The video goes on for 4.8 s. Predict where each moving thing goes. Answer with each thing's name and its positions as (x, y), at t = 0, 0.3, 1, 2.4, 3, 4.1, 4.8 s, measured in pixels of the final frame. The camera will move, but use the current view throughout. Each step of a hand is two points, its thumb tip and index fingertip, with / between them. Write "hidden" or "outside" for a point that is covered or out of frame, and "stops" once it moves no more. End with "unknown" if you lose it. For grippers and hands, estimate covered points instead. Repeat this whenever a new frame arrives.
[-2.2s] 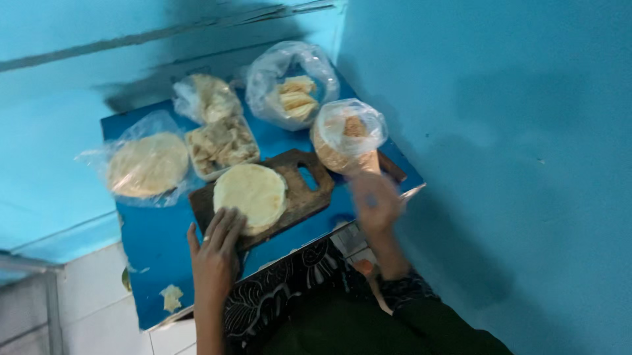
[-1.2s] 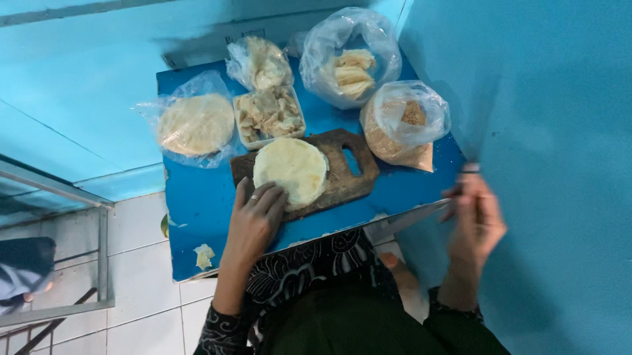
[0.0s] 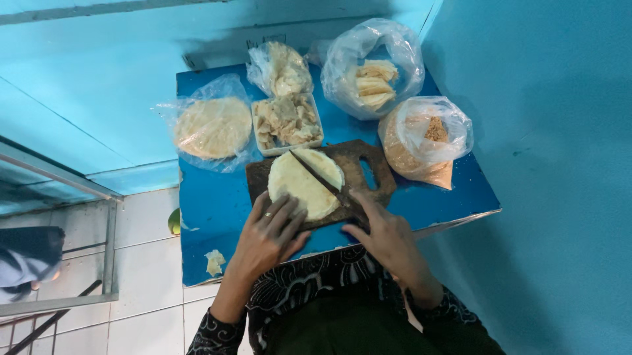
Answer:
kitchen knife with dark handle: (329, 186) (336, 182) (315, 185) (316, 189) (315, 188) (319, 192) (325, 194)
left hand: (306, 230)/(302, 210) (309, 232)/(302, 209) (309, 231)/(303, 209) (280, 194)/(305, 166) (282, 192)/(306, 166) (285, 194)/(307, 168) (306, 207)/(313, 171)
right hand: (347, 223)/(356, 191) (364, 207)/(363, 182) (342, 221)/(334, 195) (333, 216)/(327, 189) (332, 215)/(326, 190) (340, 221)/(334, 196) (345, 218)/(338, 194)

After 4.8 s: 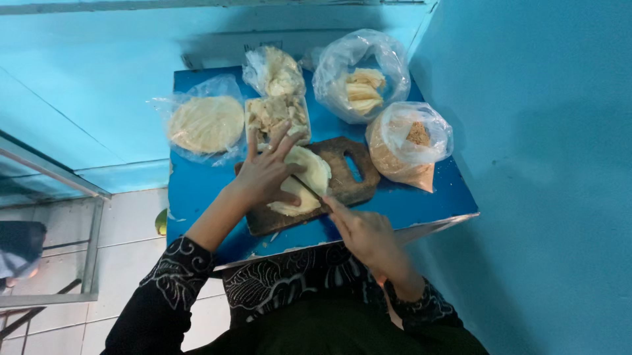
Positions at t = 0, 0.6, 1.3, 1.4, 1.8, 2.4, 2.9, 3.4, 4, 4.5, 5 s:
kitchen knife with dark handle: (312, 192) (317, 186) (312, 195) (311, 197) (314, 199) (318, 202) (323, 208) (324, 207) (335, 200) (364, 210) (308, 183)
left hand: (294, 207)/(302, 172) (293, 207)/(302, 170) (287, 203)/(304, 173) (286, 205)/(303, 175) (287, 203)/(302, 176) (289, 201)/(304, 173) (290, 200)/(305, 172) (290, 199)/(304, 170) (291, 200)/(306, 162) (288, 196)/(275, 178) (291, 196)/(279, 177)
right hand: (331, 217)/(325, 194) (335, 204)/(328, 183) (333, 230)/(327, 202) (331, 230)/(326, 202) (337, 234)/(330, 206) (344, 241)/(338, 210) (349, 244)/(343, 217) (356, 251)/(349, 224) (371, 235)/(362, 210) (406, 240)/(395, 215) (332, 210)/(327, 187)

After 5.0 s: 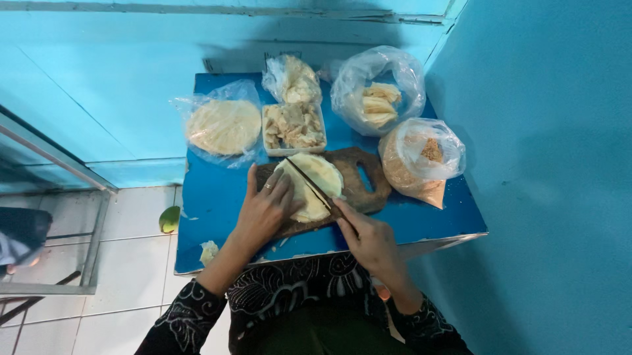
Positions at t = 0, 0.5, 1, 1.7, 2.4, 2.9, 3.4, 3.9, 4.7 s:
kitchen knife with dark handle: (318, 190) (317, 194) (314, 193) (314, 194) (366, 181) (355, 161) (352, 198) (345, 195) (351, 158)
left hand: (300, 202)/(289, 183) (294, 198)/(293, 174) (290, 201)/(307, 170) (289, 199)/(307, 167) (283, 183)/(261, 175) (293, 182)/(275, 158) (288, 179)/(274, 150) (276, 186)/(264, 161) (283, 191)/(268, 154)
right hand: (340, 219)/(337, 196) (334, 228)/(330, 201) (331, 226)/(328, 198) (334, 231)/(330, 203) (371, 197)/(381, 183) (366, 188)/(374, 165) (360, 218)/(358, 192) (354, 214)/(353, 190) (331, 214)/(340, 172)

